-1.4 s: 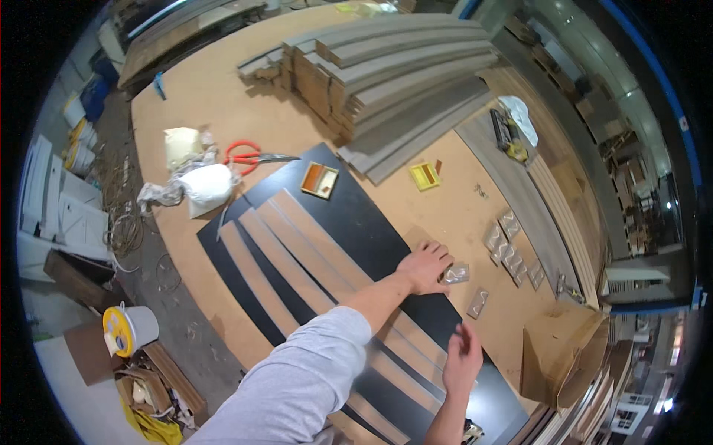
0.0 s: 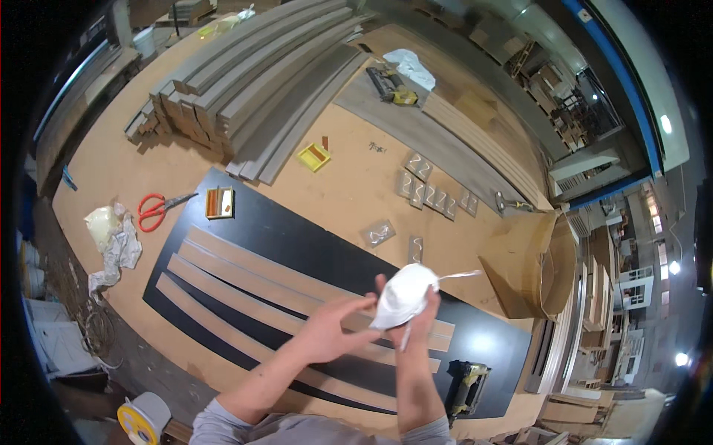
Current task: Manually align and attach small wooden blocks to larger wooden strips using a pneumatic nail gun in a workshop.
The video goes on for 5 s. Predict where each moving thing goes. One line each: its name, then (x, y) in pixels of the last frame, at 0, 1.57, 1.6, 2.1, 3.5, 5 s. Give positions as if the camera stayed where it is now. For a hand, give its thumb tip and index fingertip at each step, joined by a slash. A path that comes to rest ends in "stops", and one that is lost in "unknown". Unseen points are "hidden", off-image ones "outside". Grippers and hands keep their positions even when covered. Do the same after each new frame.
white glue bag: (405, 295) (420, 227) (420, 227) (407, 236) (139, 257) (146, 277)
small grey wooden block: (379, 234) (379, 234) (379, 234) (379, 234) (387, 237) (400, 388)
long wooden strip: (254, 348) (254, 348) (254, 348) (254, 348) (254, 348) (337, 380)
left hand: (375, 336)/(371, 304) (345, 295)/(337, 278) (346, 295)/(338, 278) (344, 293)/(337, 278) (144, 267)/(131, 264) (386, 395)/(400, 379)
right hand: (437, 285)/(409, 268) (417, 214)/(432, 214) (417, 214)/(432, 214) (404, 225)/(420, 221) (376, 243)/(414, 231) (405, 402)/(428, 380)

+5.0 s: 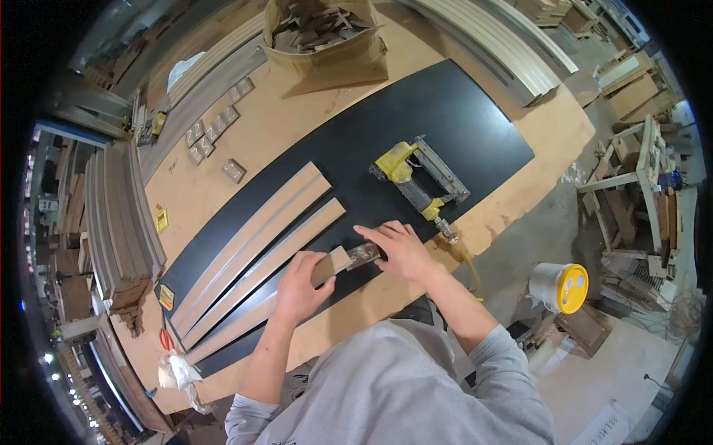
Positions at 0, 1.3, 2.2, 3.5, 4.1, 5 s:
yellow pneumatic nail gun: (417, 176) (417, 176) (417, 176) (395, 241) (402, 250) (404, 246)
long wooden strip: (261, 314) (279, 303) (282, 304) (276, 308) stops
left hand: (332, 281)/(323, 257) (350, 278)/(344, 253) (353, 275)/(347, 251) (366, 271)/(359, 246) (368, 271)/(359, 246) (361, 272)/(349, 251)
right hand: (382, 260)/(360, 226) (376, 262)/(351, 224) (381, 273)/(373, 235) (392, 258)/(374, 224) (394, 270)/(383, 232) (394, 268)/(387, 222)

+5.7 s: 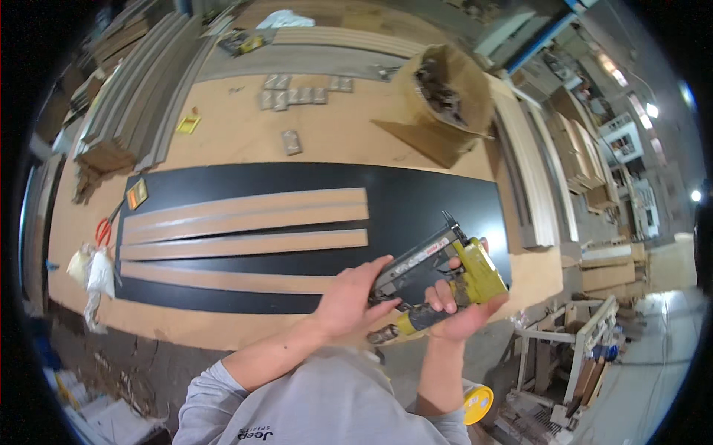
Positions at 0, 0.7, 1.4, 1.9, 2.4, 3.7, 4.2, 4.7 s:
yellow pneumatic nail gun: (451, 276) (421, 318) (360, 347) (325, 348) (351, 358) (408, 369) (444, 321) (436, 288)
copper-colored nail strip: hidden hidden hidden (128, 187) (295, 326) (387, 326) (426, 290) hidden
left hand: (394, 304)/(387, 257) (261, 289)/(261, 273) (148, 187)/(145, 189) (124, 183)/(124, 182) (275, 315)/(270, 306) (377, 332)/(368, 319) (417, 297)/(415, 282) (419, 267)/(429, 250)
right hand: (514, 297)/(479, 242) (489, 327)/(462, 295) (413, 365)/(399, 324) (363, 384)/(364, 320) (396, 418)/(392, 338) (452, 421)/(448, 348) (492, 361)/(475, 294) (485, 315)/(461, 261)

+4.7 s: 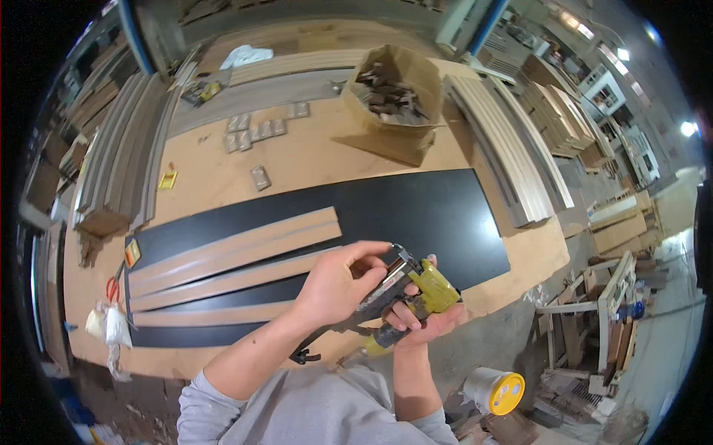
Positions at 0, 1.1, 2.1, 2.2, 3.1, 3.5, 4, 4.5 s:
yellow pneumatic nail gun: (412, 291) (435, 306) (377, 305) (378, 308) (379, 315) (359, 308) (364, 318) (372, 311)
left hand: (381, 276)/(390, 256) (333, 315)/(327, 288) (333, 320)/(331, 298) stops
right hand: (469, 310)/(433, 260) (423, 326)/(436, 279) (369, 322)/(368, 289) (369, 323)/(369, 291) (369, 333)/(369, 294) (348, 327)/(349, 293) (355, 336)/(354, 298) (360, 330)/(363, 289)

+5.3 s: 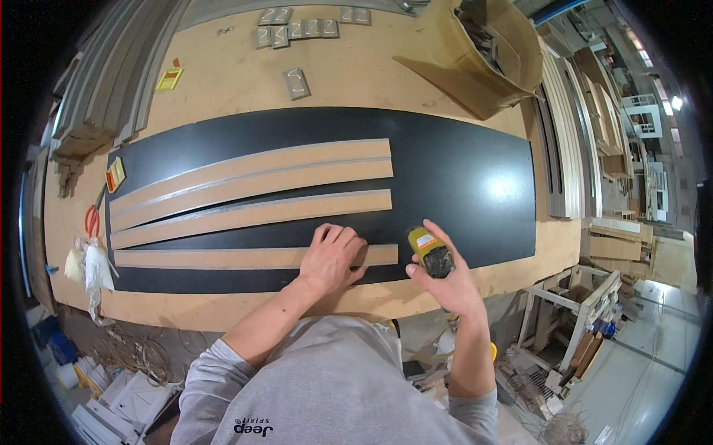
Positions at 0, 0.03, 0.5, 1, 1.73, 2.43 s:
yellow pneumatic nail gun: (429, 251) (431, 249) (416, 225) (395, 208) (421, 222) (419, 210)
left hand: (362, 270)/(363, 243) (362, 271)/(363, 243) (354, 240)/(351, 208) (338, 223)/(339, 195) stops
right hand: (411, 269)/(423, 226) (414, 266)/(427, 221) (401, 248)/(402, 201) (381, 229)/(381, 189) (408, 238)/(408, 199) (402, 224)/(409, 183)

